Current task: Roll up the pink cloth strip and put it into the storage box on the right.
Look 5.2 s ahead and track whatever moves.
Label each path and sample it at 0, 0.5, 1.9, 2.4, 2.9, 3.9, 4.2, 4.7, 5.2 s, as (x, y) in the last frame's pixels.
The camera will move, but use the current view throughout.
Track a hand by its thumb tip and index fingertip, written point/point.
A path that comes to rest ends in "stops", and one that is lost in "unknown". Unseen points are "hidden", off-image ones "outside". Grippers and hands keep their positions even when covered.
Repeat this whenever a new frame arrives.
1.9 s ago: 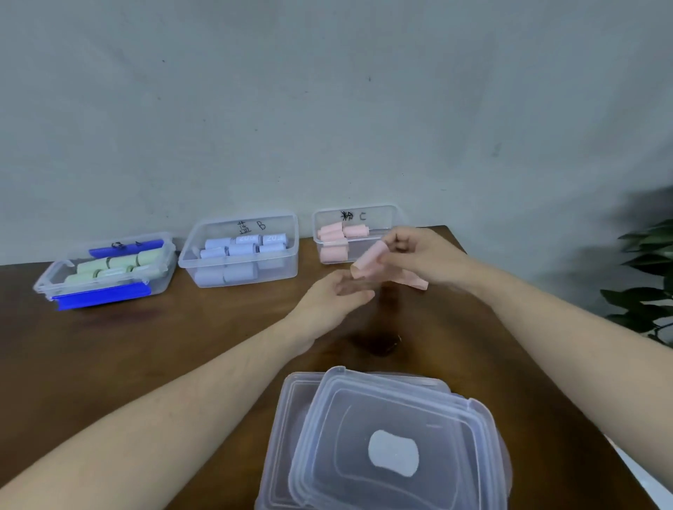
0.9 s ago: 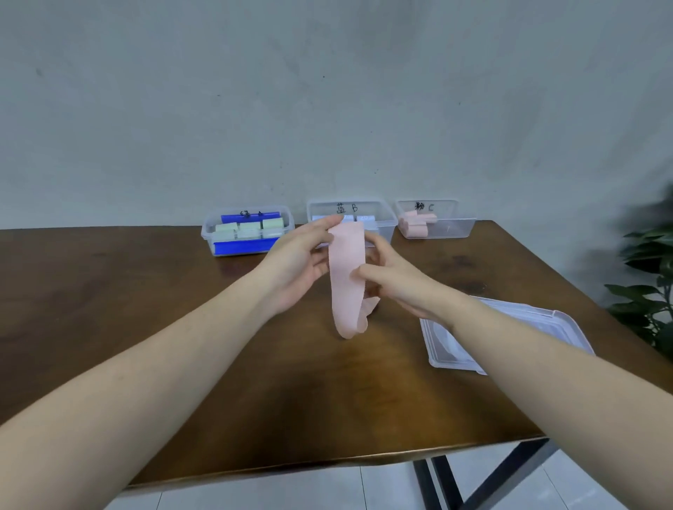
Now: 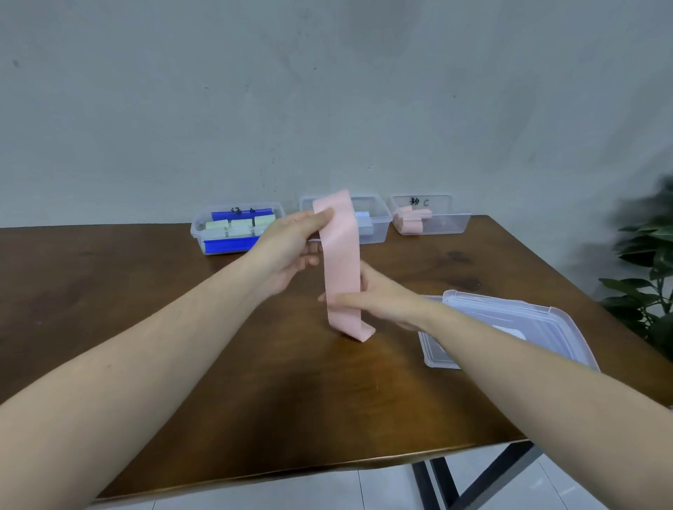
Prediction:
pink cloth strip: (341, 263) (335, 296) (346, 327) (345, 325) (344, 320) (356, 334) (357, 333) (361, 340) (357, 343)
left hand: (331, 214)/(333, 222) (323, 236)/(324, 236) (356, 394)/(361, 383) (354, 386)/(361, 379) (352, 382)/(358, 373) (347, 397)/(356, 390) (349, 401)/(359, 387) (349, 394)/(357, 388) (343, 414)/(350, 402)
right hand: (324, 300)/(329, 274) (336, 326)/(332, 321) (368, 391)/(360, 384) (368, 389)/(357, 379) (365, 380)/(355, 367) (364, 396)/(356, 386) (366, 397)/(356, 382) (366, 401)/(359, 396) (366, 398)/(360, 394)

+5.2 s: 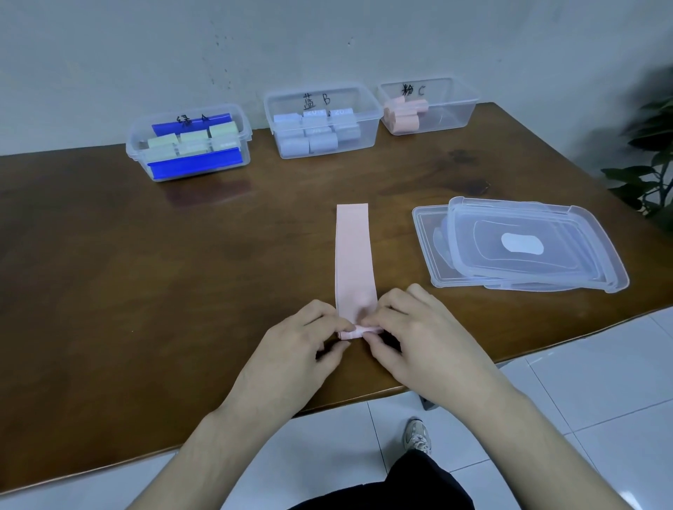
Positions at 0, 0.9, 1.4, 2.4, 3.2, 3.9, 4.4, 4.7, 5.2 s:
pink cloth strip: (354, 271) (353, 263) (356, 278) (357, 267) (358, 261) (358, 291) (357, 288) (356, 283) (356, 279)
left hand: (345, 348)/(352, 336) (347, 326)/(354, 309) (347, 343)/(353, 330) (349, 324)/(357, 313) (350, 315)/(360, 299) (356, 346)/(363, 334) (359, 332)/(358, 313) (354, 315)/(360, 302) (351, 310)/(361, 296)
right hand: (369, 331)/(362, 326) (367, 321)/(356, 305) (374, 340)/(362, 324) (372, 317)/(362, 309) (373, 308)/(360, 291) (378, 340)/(360, 325) (373, 332)/(359, 317) (372, 330)/(357, 306) (371, 318)/(357, 296)

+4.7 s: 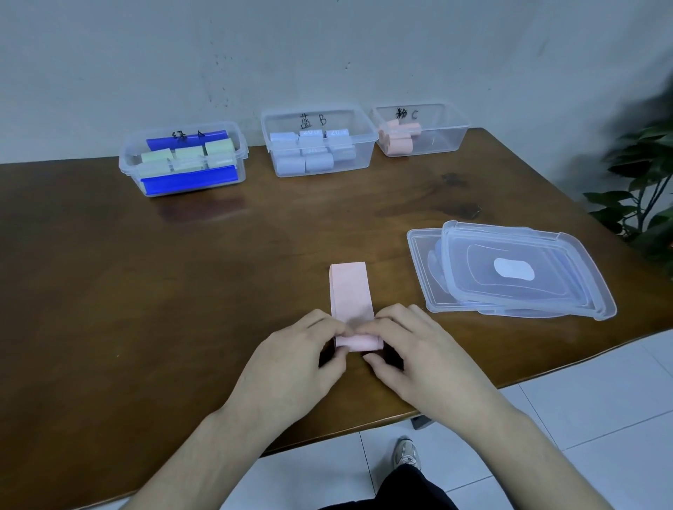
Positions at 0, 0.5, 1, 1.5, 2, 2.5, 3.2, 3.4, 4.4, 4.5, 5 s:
pink cloth strip: (352, 308) (351, 303) (351, 296) (351, 290) (355, 315) (356, 310) (356, 301) (355, 295) (396, 215) (411, 194) (467, 133)
left hand: (350, 342)/(355, 328) (347, 335)/(356, 321) (345, 326)/(353, 310) (346, 324)/(355, 308) (348, 330)/(358, 316) (346, 322)/(358, 304) (344, 300)/(355, 283) (344, 301)/(353, 280) (398, 220)/(404, 176) (420, 197)/(412, 154) (467, 136)/(465, 93)
right hand: (368, 357)/(353, 332) (366, 344)/(353, 321) (364, 329)/(349, 303) (359, 320)/(348, 298) (363, 343)/(352, 315) (360, 329)/(353, 302) (358, 313)/(354, 294) (360, 301)/(354, 284) (390, 245)/(398, 219) (418, 223)/(414, 199) (472, 133)/(457, 127)

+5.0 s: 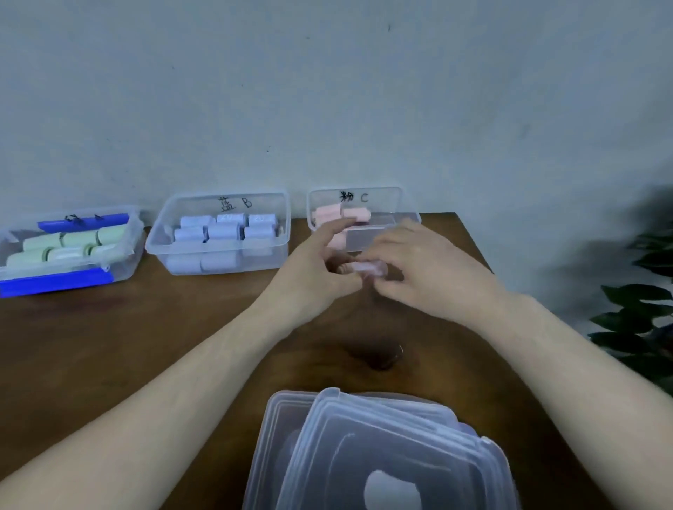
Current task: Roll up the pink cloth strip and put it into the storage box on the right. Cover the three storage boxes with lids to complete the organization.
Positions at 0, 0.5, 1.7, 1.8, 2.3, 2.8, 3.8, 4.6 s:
pink cloth strip: (364, 269) (362, 216) (356, 223) stops
clear lid with oval label: (393, 473) (393, 473) (393, 473) (393, 473) (393, 473) (393, 473) (239, 333) outside
left hand: (363, 275)/(363, 218) (335, 236)/(345, 229) (346, 237)/(352, 231) (347, 237)/(352, 232) (347, 243)/(352, 238) (358, 376)/(360, 364) (164, 289)/(163, 284) outside
right hand: (369, 272)/(355, 258) (368, 217)/(364, 213) (357, 226)/(354, 215) (359, 226)/(355, 214) (361, 222)/(360, 211) (397, 273)/(418, 290) (309, 314)/(276, 304) (73, 252)/(93, 224)

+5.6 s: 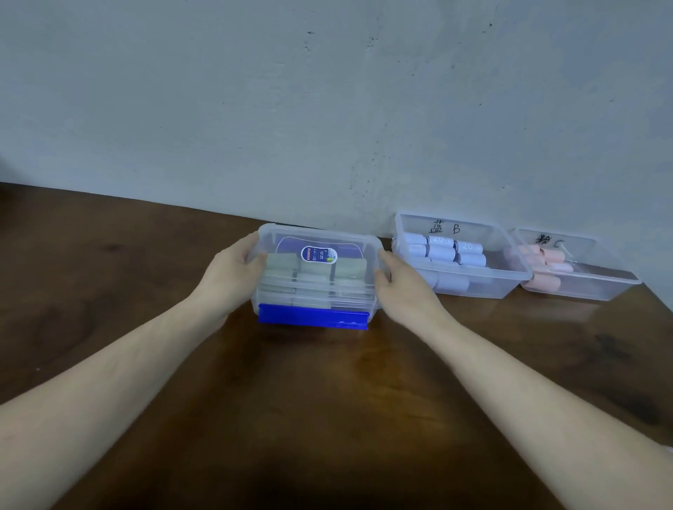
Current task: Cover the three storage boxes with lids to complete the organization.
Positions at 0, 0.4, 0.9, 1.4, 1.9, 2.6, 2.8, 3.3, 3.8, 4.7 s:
clear lid with oval label: (319, 261) (321, 261) (318, 261) (320, 263) (319, 267) (305, 279) stops
plain clear lid: outside outside outside outside outside outside outside outside outside (474, 230)
blue-latched box of green rolls: (317, 284) (318, 283) (317, 284) (319, 286) (319, 288) (305, 299) (304, 300) (291, 295) stops
left hand: (267, 245)/(277, 233) (268, 251)/(269, 228) (263, 256)/(272, 245) (311, 312)/(329, 277) (296, 329)/(325, 281) (291, 325)/(321, 300) (339, 336)/(356, 312) outside (634, 449)/(643, 426) (419, 217)/(416, 211)
right hand: (382, 269)/(374, 257) (385, 268)/(380, 280) (339, 241)/(340, 244) (326, 230)/(335, 246) (314, 228)/(322, 238) (312, 237)/(310, 247) (393, 252)/(377, 248) outside/(653, 442) outside/(672, 398) (533, 246)/(527, 235)

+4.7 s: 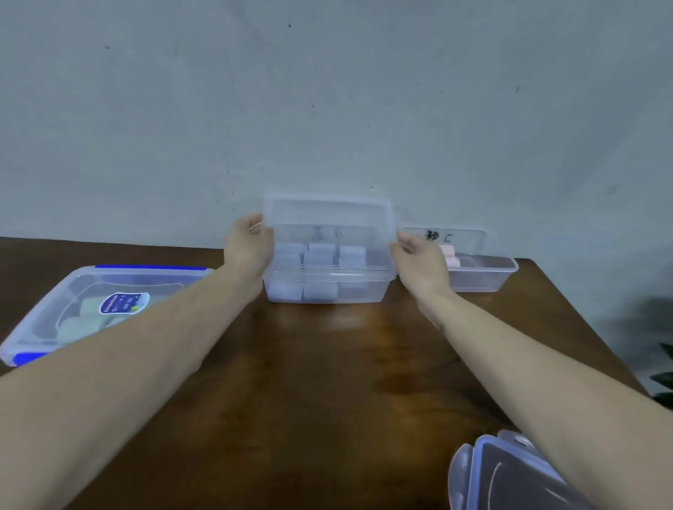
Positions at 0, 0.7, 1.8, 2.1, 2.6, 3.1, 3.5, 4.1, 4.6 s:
plain clear lid: (329, 233) (329, 296) (333, 308) (310, 307) (311, 315) stops
clear lid with blue seal and flaps: (520, 484) (520, 484) (520, 484) (520, 484) (520, 484) (526, 462) (520, 319) (460, 247) (455, 258)
clear box of blue rolls: (328, 267) (329, 323) (331, 331) (307, 331) (298, 333) stops
clear box of pink rolls: (460, 261) (460, 261) (460, 261) (460, 261) (460, 261) (460, 261) (460, 261) (460, 261) (459, 284)
left hand: (269, 226)/(271, 220) (251, 294)/(270, 283) (305, 294)/(289, 262) (286, 293)/(274, 262) (466, 411)/(466, 397) (521, 427)/(506, 390) (530, 305)/(541, 316) (435, 247)/(430, 243) (427, 256)/(426, 253)
right hand: (390, 244)/(394, 233) (409, 302)/(403, 287) (370, 287)/(377, 259) (355, 282)/(360, 257) (549, 442)/(539, 419) (630, 457)/(621, 428) (663, 353)/(631, 340) (533, 254)/(532, 246) (530, 260)/(519, 255)

